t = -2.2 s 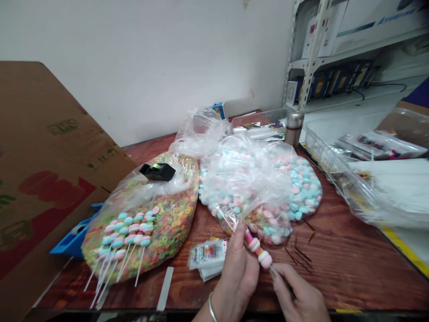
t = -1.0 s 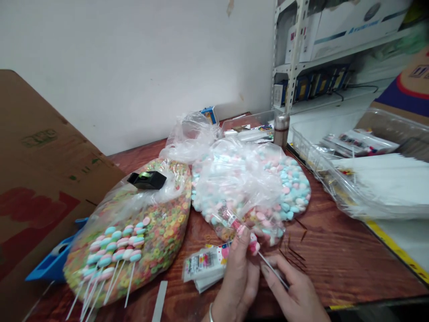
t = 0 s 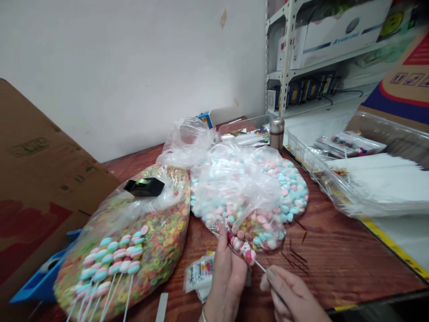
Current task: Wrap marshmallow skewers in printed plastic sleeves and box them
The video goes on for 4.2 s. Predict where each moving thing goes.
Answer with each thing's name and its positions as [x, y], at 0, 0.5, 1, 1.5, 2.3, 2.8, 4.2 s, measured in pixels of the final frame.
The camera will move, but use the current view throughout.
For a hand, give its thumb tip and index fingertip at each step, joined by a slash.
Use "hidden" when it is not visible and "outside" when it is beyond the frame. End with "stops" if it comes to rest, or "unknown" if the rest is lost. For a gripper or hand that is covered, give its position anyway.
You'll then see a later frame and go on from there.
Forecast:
pastel marshmallow skewer: [241, 248] [243, 242] [250, 245] [246, 234] [256, 242] [235, 240] [236, 237]
printed clear plastic sleeve: [233, 240] [234, 232] [246, 240] [242, 229] [254, 238] [233, 237] [236, 234]
gold twist tie: hidden hidden hidden hidden hidden [295, 250] [283, 259]
left hand: [225, 221]/[231, 227] [243, 230]/[240, 224] [251, 235]/[257, 238] [262, 241]/[270, 243] [275, 269]/[280, 264] [243, 255]/[244, 253] [243, 252]/[247, 260]
right hand: [268, 272]/[264, 292] [272, 272]/[268, 291] [272, 274]/[271, 292] [269, 259]/[259, 252] [271, 265]/[268, 285] [309, 261]/[303, 258] [278, 277]/[278, 285]

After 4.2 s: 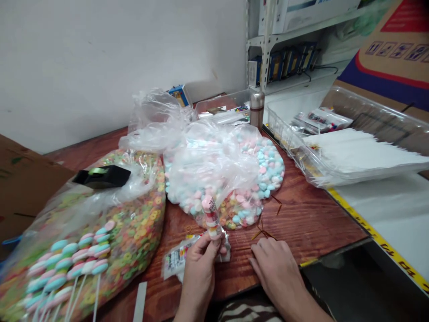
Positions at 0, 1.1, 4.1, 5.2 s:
pastel marshmallow skewer: [212, 222] [255, 218] hidden hidden
printed clear plastic sleeve: [212, 219] [257, 216] hidden hidden
gold twist tie: [259, 234] [242, 234] hidden hidden
printed clear plastic sleeve: [180, 257] [180, 257] [181, 263] [212, 226]
left hand: [219, 236]/[224, 242] [236, 236]/[244, 231] outside [233, 290]/[245, 255]
right hand: [254, 251]/[254, 258] [245, 241]/[241, 238] [208, 248]/[205, 245] [253, 243]/[246, 240]

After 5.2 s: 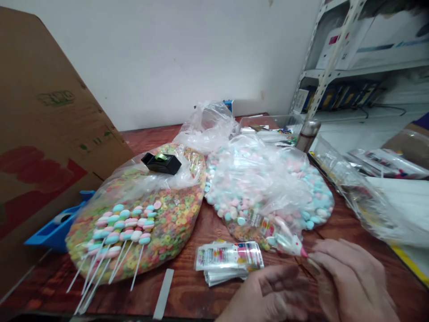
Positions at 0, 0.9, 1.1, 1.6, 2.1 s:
printed clear plastic sleeve: [276, 233] [262, 252] [260, 250] [267, 257] [268, 260]
left hand: [294, 306]/[298, 276] [253, 241]/[254, 255] [249, 239]/[249, 249] [264, 245]/[260, 245] [268, 250]/[263, 254]
right hand: [314, 266]/[308, 260] [297, 267]/[285, 273] [303, 284]/[291, 256] [288, 269]/[276, 260] [291, 272]/[283, 279]

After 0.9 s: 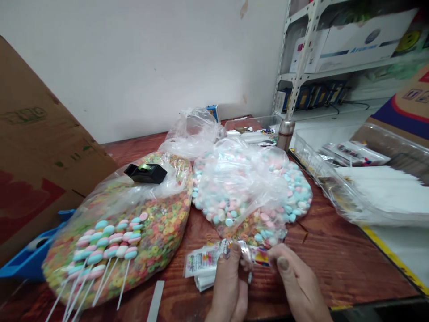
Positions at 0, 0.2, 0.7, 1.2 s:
printed clear plastic sleeve: [245, 251] [244, 250] [250, 255] [251, 258]
left hand: [237, 242]/[239, 255] [233, 240]/[235, 251] [246, 244]/[245, 245] [251, 249]/[248, 253]
right hand: [276, 261]/[268, 268] [279, 276]/[270, 251] [269, 264]/[258, 257] [272, 267]/[266, 274]

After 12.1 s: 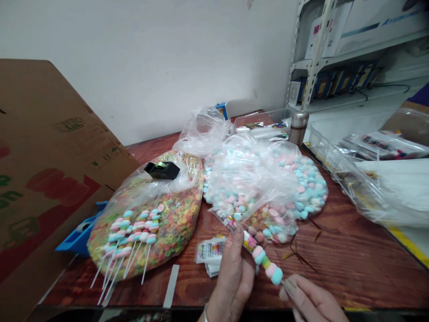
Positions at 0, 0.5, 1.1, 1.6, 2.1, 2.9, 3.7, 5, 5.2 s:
printed clear plastic sleeve: [235, 228] [233, 227] [242, 228] [230, 225] [249, 234] [238, 236] [244, 237] [248, 229] [254, 226]
pastel marshmallow skewer: hidden hidden [261, 252] [255, 248] [258, 245] [248, 247] [246, 240] [248, 229] [254, 226]
left hand: [240, 226]/[244, 227] [239, 226]/[250, 232] [251, 235]/[266, 243] [238, 220]/[240, 218] [255, 229]/[260, 233] [238, 220]/[244, 220] [246, 224]/[249, 230] [265, 239]/[275, 241] unknown

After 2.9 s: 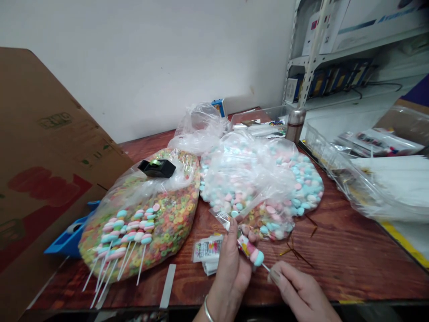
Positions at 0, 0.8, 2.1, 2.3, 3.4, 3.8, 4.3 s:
printed clear plastic sleeve: [235, 234] [241, 236] [246, 227] [252, 224] [260, 224] [250, 221] [259, 227]
pastel marshmallow skewer: [245, 245] [243, 239] [246, 227] [252, 224] [260, 224] [250, 221] [259, 227]
left hand: [235, 219]/[241, 218] [244, 222]/[246, 228] [263, 237]/[273, 239] unknown
right hand: [274, 273]/[277, 294] [268, 268]/[266, 280] [270, 255]/[261, 245] [272, 248]/[267, 256] [276, 254]/[277, 276] [273, 264]/[266, 276] [278, 252]/[274, 262]

